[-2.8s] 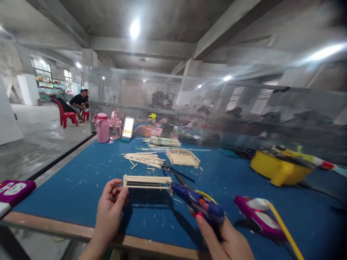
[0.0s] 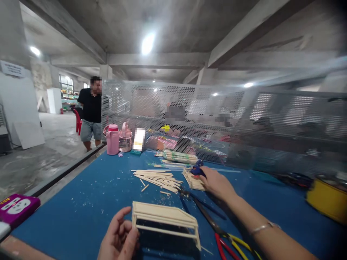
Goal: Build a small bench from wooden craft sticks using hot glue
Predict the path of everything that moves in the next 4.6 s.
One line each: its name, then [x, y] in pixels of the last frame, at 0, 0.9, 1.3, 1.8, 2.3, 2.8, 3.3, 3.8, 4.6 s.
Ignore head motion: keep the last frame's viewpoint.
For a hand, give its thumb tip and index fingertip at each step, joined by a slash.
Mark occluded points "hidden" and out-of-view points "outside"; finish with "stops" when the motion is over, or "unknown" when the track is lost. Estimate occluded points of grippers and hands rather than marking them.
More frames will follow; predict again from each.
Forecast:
wooden craft-stick bench: hidden [159, 210] [159, 207] [159, 216] [160, 218] [159, 220] [158, 219] [158, 219] [155, 219]
blue hot glue gun: [197, 170] [205, 181] stops
right hand: [202, 176]/[199, 169] [184, 229]/[177, 207] [180, 223]/[173, 206] [189, 223]/[178, 203] [195, 241]/[196, 221] [189, 239]/[188, 217] [186, 234]/[189, 211] [185, 233]/[190, 212] [183, 240]/[185, 217]

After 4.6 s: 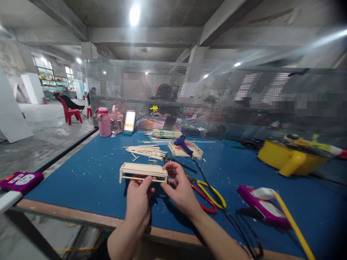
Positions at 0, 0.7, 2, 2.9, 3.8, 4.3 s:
left hand: [153, 174]/[148, 170] [148, 172]/[145, 170] [137, 172]/[137, 171] [155, 172]/[152, 169] [154, 175]/[151, 172] [136, 173]/[137, 172]
right hand: [163, 182]/[165, 167] [162, 183]/[165, 166] [161, 182]/[165, 166] [162, 182]/[165, 166] [165, 174]/[161, 172] [164, 175]/[161, 172]

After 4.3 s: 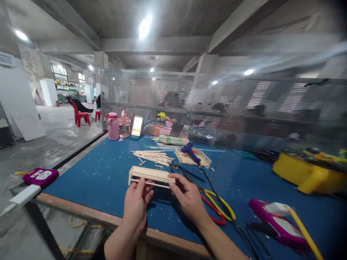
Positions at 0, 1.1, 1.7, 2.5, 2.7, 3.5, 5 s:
left hand: [143, 177]/[145, 177] [136, 173]/[134, 167] [137, 174]/[134, 168] [140, 173]/[137, 167] [134, 175]/[127, 169] [164, 180]/[160, 175] [143, 175]/[145, 172]

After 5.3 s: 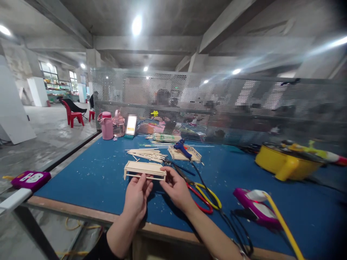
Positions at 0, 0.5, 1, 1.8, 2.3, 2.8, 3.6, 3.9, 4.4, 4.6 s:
left hand: [145, 174]/[145, 172] [154, 173]/[153, 172] [154, 175]/[154, 172] [134, 175]/[134, 174] [165, 218]/[165, 195] [144, 176]/[144, 176] [133, 170]/[135, 167] [133, 169]/[135, 167] [128, 176]/[126, 174] [128, 166]/[128, 159]

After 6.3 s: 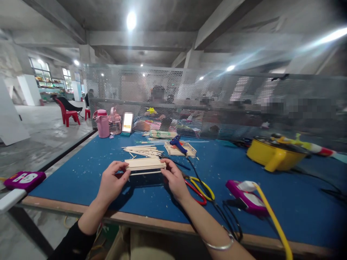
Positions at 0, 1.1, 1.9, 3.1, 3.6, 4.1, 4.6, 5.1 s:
wooden craft-stick bench: [145, 165] [143, 167] [140, 160] [145, 167] stops
left hand: [130, 171]/[131, 167] [125, 174]/[127, 165] [123, 169]/[124, 165] [130, 170]/[127, 162] stops

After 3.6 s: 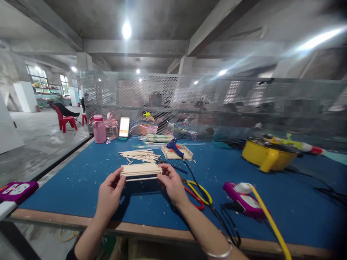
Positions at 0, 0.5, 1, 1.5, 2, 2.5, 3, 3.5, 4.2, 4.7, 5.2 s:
left hand: [124, 178]/[122, 169] [125, 178]/[123, 170] [124, 177]/[124, 169] [123, 178]/[123, 170] [124, 178]/[123, 169] [124, 177]/[123, 169] [122, 177]/[119, 169] [123, 179]/[121, 170] [122, 178]/[122, 170] [121, 178]/[121, 170] [117, 184]/[120, 171]
right hand: [158, 175]/[158, 168] [158, 175]/[158, 168] [158, 175]/[158, 168] [157, 176]/[157, 168] [158, 176]/[158, 169] [157, 176]/[158, 168] [156, 180]/[155, 168] [156, 175]/[156, 168] [154, 175]/[156, 168] [157, 180]/[156, 171] [167, 176]/[164, 170]

